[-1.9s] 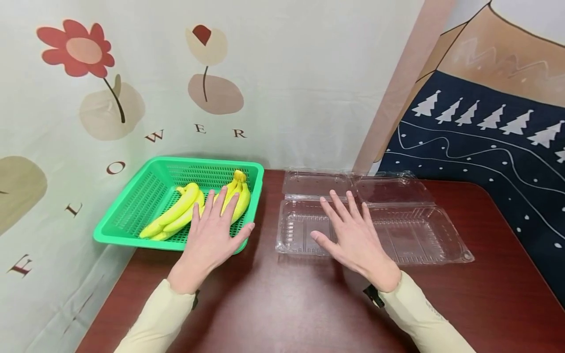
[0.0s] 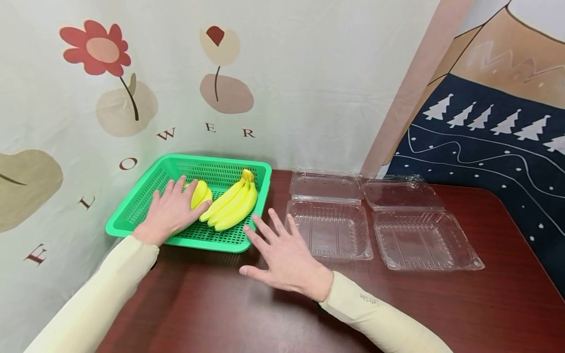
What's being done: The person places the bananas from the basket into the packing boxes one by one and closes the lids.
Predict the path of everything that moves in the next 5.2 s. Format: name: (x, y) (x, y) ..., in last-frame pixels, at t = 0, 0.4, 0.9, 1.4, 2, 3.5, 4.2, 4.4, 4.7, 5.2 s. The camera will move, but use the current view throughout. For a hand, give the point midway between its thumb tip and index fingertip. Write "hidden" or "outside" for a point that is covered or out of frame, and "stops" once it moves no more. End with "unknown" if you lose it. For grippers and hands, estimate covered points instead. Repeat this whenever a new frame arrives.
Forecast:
yellow banana bunch: (187, 210) (187, 210) (189, 210) (189, 207) (184, 205) (184, 191) (207, 190) (216, 189) (231, 189) (256, 191)
left hand: (195, 191) (196, 189) (198, 193) (200, 198) (196, 203) (192, 196) (212, 197) (219, 197) (232, 198) (257, 200)

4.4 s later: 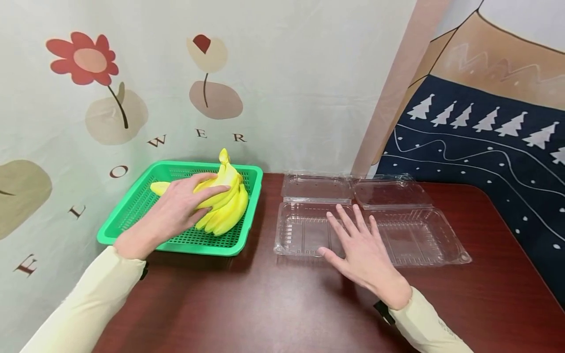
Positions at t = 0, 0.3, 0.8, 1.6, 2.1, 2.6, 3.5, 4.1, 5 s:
yellow banana bunch: (203, 191) (216, 190) (241, 191) (282, 200) (308, 211) (320, 224) (322, 229) (322, 232) (322, 236)
left hand: (210, 201) (222, 201) (247, 203) (285, 213) (309, 227) (322, 236) (325, 241) (325, 242) (327, 245)
right hand: (316, 232) (328, 233) (340, 235) (349, 240) unknown

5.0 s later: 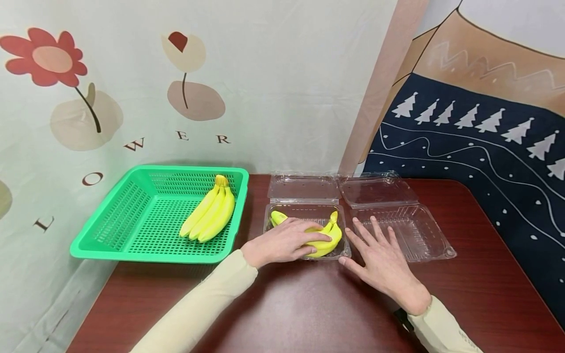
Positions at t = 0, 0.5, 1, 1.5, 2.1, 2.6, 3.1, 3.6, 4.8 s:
left hand: (316, 247) (315, 241) (302, 224) (286, 208) (274, 196) (269, 192) (270, 193) (268, 191) (265, 190)

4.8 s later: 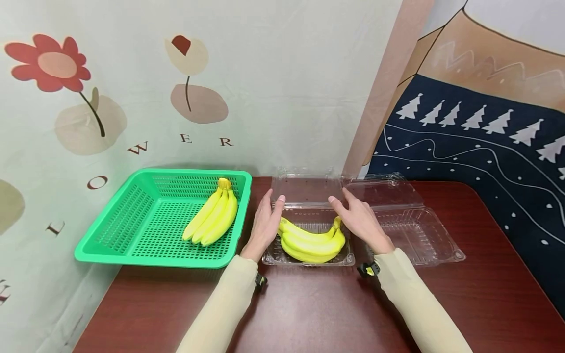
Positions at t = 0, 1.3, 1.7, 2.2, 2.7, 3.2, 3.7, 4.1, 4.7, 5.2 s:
clear plastic clamshell box: (308, 224) (307, 221) (307, 222) (307, 224) (308, 227) (308, 229) (308, 232) (308, 236) stops
left hand: (268, 192) (263, 191) (260, 190) (257, 192) (256, 194) (256, 199) (255, 203) (255, 208) (254, 215) (255, 220)
right hand: (331, 193) (342, 186) (342, 186) (341, 190) (344, 193) (347, 195) (348, 201) (349, 204) (349, 214) (345, 222)

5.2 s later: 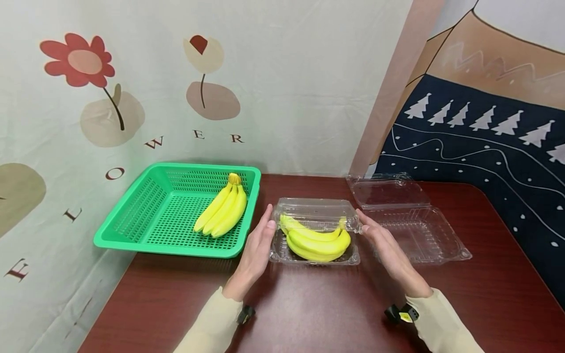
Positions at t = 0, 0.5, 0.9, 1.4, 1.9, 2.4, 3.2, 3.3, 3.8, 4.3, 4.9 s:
left hand: (264, 213) (265, 222) (266, 228) (267, 234) (265, 240) stops
right hand: (352, 217) (352, 225) (347, 233) (346, 239) (346, 241) (345, 239) stops

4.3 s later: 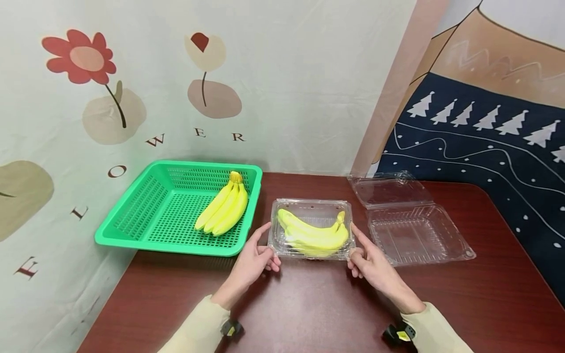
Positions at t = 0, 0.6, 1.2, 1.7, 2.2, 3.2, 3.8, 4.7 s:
left hand: (264, 237) (263, 236) (264, 238) (264, 237) (266, 233) (270, 234) (274, 243) (238, 220)
right hand: (342, 240) (343, 238) (341, 240) (342, 238) (341, 235) (340, 229) (334, 231) (295, 238)

